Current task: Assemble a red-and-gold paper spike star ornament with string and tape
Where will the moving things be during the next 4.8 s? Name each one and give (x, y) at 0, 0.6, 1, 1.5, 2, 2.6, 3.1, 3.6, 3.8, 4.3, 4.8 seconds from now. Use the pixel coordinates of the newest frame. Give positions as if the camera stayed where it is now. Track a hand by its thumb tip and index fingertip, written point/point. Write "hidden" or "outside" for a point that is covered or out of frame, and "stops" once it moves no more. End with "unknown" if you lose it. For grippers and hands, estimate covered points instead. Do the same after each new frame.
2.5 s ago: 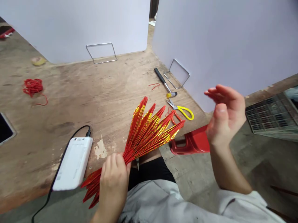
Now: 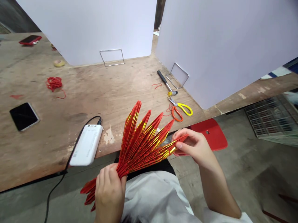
red-and-gold folded paper spike bundle: (123, 166) (127, 147) (129, 136) (127, 138) (135, 135) (138, 130) (138, 133) (131, 135) (130, 135) (126, 131) (126, 131)
short red tying string: (168, 111) (169, 110) (168, 108) (151, 116) (140, 132) (142, 125) (138, 124) (125, 125) (124, 125) stops
right hand: (174, 145)/(175, 142) (170, 107)/(171, 108) (173, 98)/(172, 98) (149, 113)/(150, 115) (139, 132)/(141, 133) (141, 126)/(144, 123) (137, 123)/(138, 122) (127, 123)/(126, 121) (126, 121)/(125, 121) (124, 122)/(127, 121) (123, 122)/(124, 121)

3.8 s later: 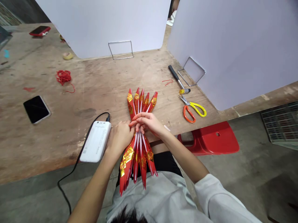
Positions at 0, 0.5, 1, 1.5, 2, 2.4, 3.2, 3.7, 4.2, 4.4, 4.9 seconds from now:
left hand: (133, 125)/(132, 128) (131, 125)/(130, 130) (130, 128)/(132, 129) (133, 127)/(133, 129) (130, 122)/(133, 121) (136, 126)/(137, 122) (138, 125)/(136, 127) (135, 122)/(139, 121) (134, 121)/(134, 122) (134, 121)/(135, 122) (137, 121)/(138, 122)
right hand: (137, 120)/(135, 120) (135, 122)/(138, 120) (133, 121)/(134, 120) (134, 126)/(131, 127) (134, 124)/(132, 127) (136, 120)/(136, 125) (138, 118)/(137, 121) (138, 117)/(146, 112) (138, 120)/(136, 124) (141, 125)/(137, 127) (139, 127)/(139, 127)

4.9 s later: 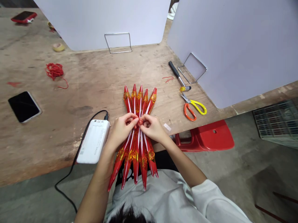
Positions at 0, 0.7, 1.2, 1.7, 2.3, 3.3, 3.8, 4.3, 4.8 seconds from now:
red-and-gold folded paper spike bundle: (138, 129) (138, 126) (138, 123) (139, 123) (138, 125) (138, 125) (139, 123) stops
short red tying string: (139, 121) (138, 119) (139, 121) (139, 121) (138, 124) (138, 124) (140, 114) (140, 116) (134, 111)
left hand: (138, 119)/(138, 121) (137, 119)/(137, 121) (125, 121)/(125, 124) (124, 117)/(123, 123) (122, 116)/(121, 125) (120, 122)/(121, 128) (140, 113)/(141, 118) (138, 109)/(140, 111) (130, 106)/(132, 108)
right hand: (140, 125)/(140, 126) (141, 120)/(140, 119) (157, 115)/(158, 118) (158, 110)/(161, 114) (152, 106)/(156, 112) (153, 106)/(156, 111) (140, 111)/(142, 112) (146, 118)/(142, 117) (139, 114)/(143, 116)

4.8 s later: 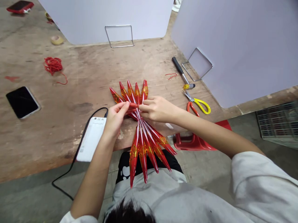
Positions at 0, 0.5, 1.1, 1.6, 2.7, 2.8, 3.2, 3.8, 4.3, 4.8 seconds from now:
red-and-gold folded paper spike bundle: (140, 120) (144, 121) (144, 120) (146, 120) (149, 120) (149, 120) (149, 119) (147, 119) stops
short red tying string: (136, 109) (143, 117) (145, 115) (146, 116) (150, 114) (149, 114) (150, 114) (147, 114) (148, 114) (146, 116)
left hand: (132, 104)/(134, 105) (145, 118)/(145, 118) (143, 120)/(146, 115) (145, 120)/(146, 116) (149, 117)/(150, 113) (149, 116)/(150, 114) (150, 115)/(149, 114) (147, 116)/(147, 114) (147, 114)/(146, 113) (142, 113)/(141, 112)
right hand: (141, 113)/(145, 114) (145, 111)/(148, 115) (145, 115)/(146, 115) (148, 118)/(146, 117) (151, 113)/(150, 114) (151, 112)/(149, 114) (151, 111)/(152, 110) (148, 114)/(147, 113) (151, 111)/(152, 111) (154, 109)/(156, 110)

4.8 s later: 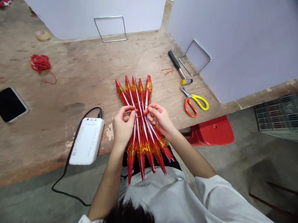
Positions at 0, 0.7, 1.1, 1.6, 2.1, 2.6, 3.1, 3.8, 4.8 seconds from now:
short red tying string: (141, 115) (140, 116) (140, 116) (140, 118) (139, 118) (139, 119) (138, 122) (139, 118) (141, 117)
left hand: (136, 112)/(135, 111) (135, 116)/(136, 119) (131, 119)/(133, 119) (122, 122)/(124, 124) (128, 115)/(122, 122) (134, 118)/(121, 126) (132, 119)/(121, 130) (141, 120)/(139, 114) (140, 117)/(142, 117)
right hand: (148, 108)/(151, 108) (148, 108)/(151, 108) (151, 107)/(151, 106) (158, 110)/(160, 107) (143, 115)/(153, 122) (142, 114)/(155, 120) (145, 117)/(148, 121) (140, 114)/(139, 116) (138, 119)/(137, 119)

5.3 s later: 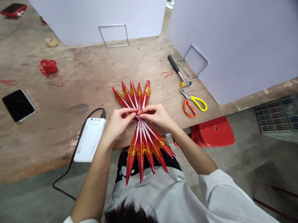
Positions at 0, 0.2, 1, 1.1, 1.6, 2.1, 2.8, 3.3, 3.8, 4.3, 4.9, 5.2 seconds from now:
red-and-gold folded paper spike bundle: (140, 120) (141, 119) (144, 121) (144, 121) (147, 118) (147, 118) (146, 118) (149, 118) stops
short red tying string: (139, 115) (141, 114) (144, 116) (145, 115) (145, 113) (144, 115) (145, 115) (149, 114) stops
left hand: (135, 113)/(136, 110) (143, 116)/(144, 113) (141, 121)/(146, 116) (140, 122)/(147, 116) (139, 124)/(144, 113) (144, 117)/(142, 115) (142, 116)/(143, 116) (146, 115)/(145, 114) (149, 118)/(146, 118) stops
right hand: (139, 117)/(139, 116) (141, 115)/(140, 114) (141, 111)/(143, 111) (143, 111)/(144, 111) (146, 113)/(146, 113) (145, 115)/(145, 116) (147, 115)/(147, 116) (152, 115)/(151, 115) (151, 116)/(151, 117) stops

